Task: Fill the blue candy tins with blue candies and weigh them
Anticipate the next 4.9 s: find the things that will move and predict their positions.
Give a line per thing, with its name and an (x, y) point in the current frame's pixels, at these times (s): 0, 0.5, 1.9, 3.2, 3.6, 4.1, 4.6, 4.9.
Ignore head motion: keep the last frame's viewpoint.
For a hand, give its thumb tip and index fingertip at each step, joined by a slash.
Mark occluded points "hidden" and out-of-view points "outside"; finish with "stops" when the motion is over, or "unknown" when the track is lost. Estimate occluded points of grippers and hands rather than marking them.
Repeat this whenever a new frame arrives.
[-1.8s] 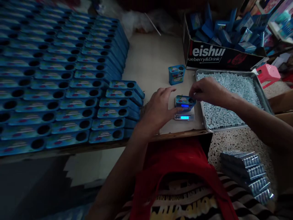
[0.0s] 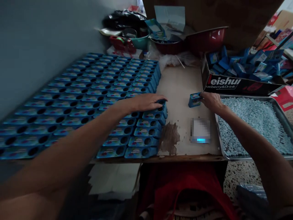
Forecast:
blue candy tin: (160, 105) (160, 107) (154, 103) stops
blue candy tin: (195, 100) (203, 125) (205, 125) (234, 120) (213, 121) (204, 126) stops
left hand: (164, 106)/(167, 100) (165, 109)/(168, 102) (199, 132)/(197, 116) (236, 127)/(235, 117) (216, 124)/(211, 116) (207, 132)/(201, 119) (196, 124)/(190, 115) (195, 124)/(190, 115)
right hand: (200, 99)/(200, 97) (208, 126)/(208, 127) (233, 123)/(236, 121) (242, 120)/(242, 118) (247, 122)/(248, 118) (230, 122)/(231, 122) (220, 128)/(223, 125) (218, 129)/(219, 125)

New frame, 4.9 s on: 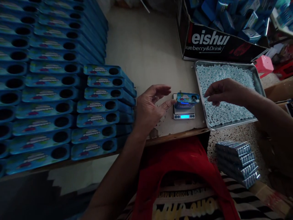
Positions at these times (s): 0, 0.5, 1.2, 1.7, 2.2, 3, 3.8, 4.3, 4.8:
blue candy tin: (187, 101) (187, 101) (186, 100) (146, 50) (122, 65) hidden (113, 60) stops
blue candy tin: hidden hidden hidden hidden hidden (212, 13) (208, 75) (214, 76) (219, 82)
blue candy tin: hidden hidden hidden hidden hidden outside (271, 80) (287, 65) (287, 65)
left hand: (177, 99)/(169, 89) (182, 106)/(173, 86) (188, 108)/(185, 89) (146, 57)/(147, 40) (137, 66)/(134, 52) (221, 13)/(218, 4) (214, 79)/(206, 73) (220, 74)/(209, 75) (220, 87)/(222, 78)
right hand: (204, 102)/(205, 99) (201, 104)/(203, 101) (198, 101)/(196, 100) (218, 92)/(217, 90) (241, 53)/(239, 53) (229, 25)/(233, 17) (236, 86)/(241, 77) (215, 106)/(214, 99) (248, 70)/(241, 74)

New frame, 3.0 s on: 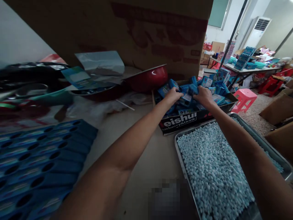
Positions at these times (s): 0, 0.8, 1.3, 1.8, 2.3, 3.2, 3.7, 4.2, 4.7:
blue candy tin: (179, 95) (189, 154) (195, 157) (204, 159) (205, 163) (205, 158) (207, 167) (203, 162) (205, 162)
blue candy tin: (195, 90) (249, 167) (245, 174) stops
left hand: (186, 94)/(182, 89) (196, 158)/(188, 150) (199, 156)/(191, 154) (207, 165)/(205, 153) (213, 169)/(207, 154) (212, 164)/(208, 151) (216, 174)/(207, 154) (211, 169)/(207, 155) (215, 170)/(207, 154)
right hand: (195, 97)/(197, 90) (228, 144)/(228, 133) (216, 175)/(212, 165) (228, 136)/(224, 140) (233, 133)/(230, 134) (259, 149)/(228, 151) (222, 159)/(226, 150) (237, 139)/(232, 143) (254, 133)/(234, 139)

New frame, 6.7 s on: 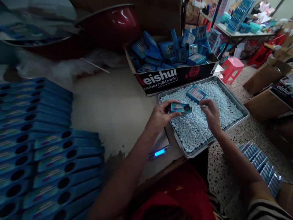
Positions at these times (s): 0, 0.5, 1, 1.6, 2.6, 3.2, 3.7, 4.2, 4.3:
blue candy tin: (180, 109) (179, 115) (182, 114) (172, 110) (160, 126) (167, 121) (153, 137) (82, 124) (82, 124)
left hand: (184, 114)/(180, 103) (184, 117)/(179, 108) (190, 117)/(186, 108) (177, 114)/(172, 104) (163, 133)/(158, 122) (169, 128)/(165, 116) (154, 145)/(147, 131) (117, 147)/(108, 139) (116, 148)/(105, 140)
right hand: (199, 107)/(197, 105) (198, 100)/(199, 106) (208, 80)/(200, 95) (204, 98)/(204, 99) (164, 125)/(166, 124) (180, 110)/(186, 106) (189, 115)/(190, 113) (177, 120)/(179, 117) (174, 120)/(175, 116)

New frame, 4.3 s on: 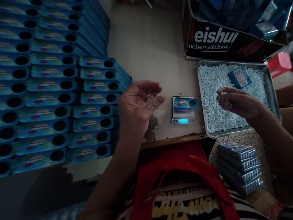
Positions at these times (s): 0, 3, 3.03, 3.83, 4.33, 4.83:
blue candy tin: (240, 78) (240, 74) (238, 76) (230, 85) (233, 86) (237, 86)
handful of pale blue candies: hidden hidden hidden (253, 85) (255, 82) (263, 79)
left hand: (170, 98)/(157, 86) (237, 74)/(244, 63) (235, 74)/(240, 63) (225, 92)/(224, 77) (231, 94)/(229, 81) (234, 93)/(236, 82)
right hand: (217, 97)/(219, 93) (245, 80)/(248, 75) (243, 79)/(247, 75) (269, 73)/(257, 75) (283, 63)/(263, 63) outside/(270, 60)

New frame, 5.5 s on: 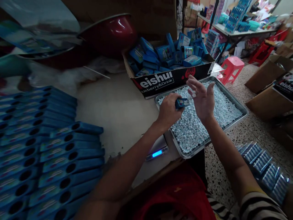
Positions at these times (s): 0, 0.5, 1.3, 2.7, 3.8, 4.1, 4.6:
blue candy tin: (182, 103) (177, 105) (178, 106) (182, 107) (179, 104) (178, 107) (148, 123)
left hand: (181, 108)/(181, 100) (182, 109)/(176, 100) (183, 112)/(178, 102) (186, 111)/(181, 102) (186, 108)/(179, 101) (185, 112)/(177, 103) (156, 129)/(147, 118)
right hand: (208, 81)/(186, 81) (187, 117)/(187, 107) (193, 76)/(189, 78) unknown

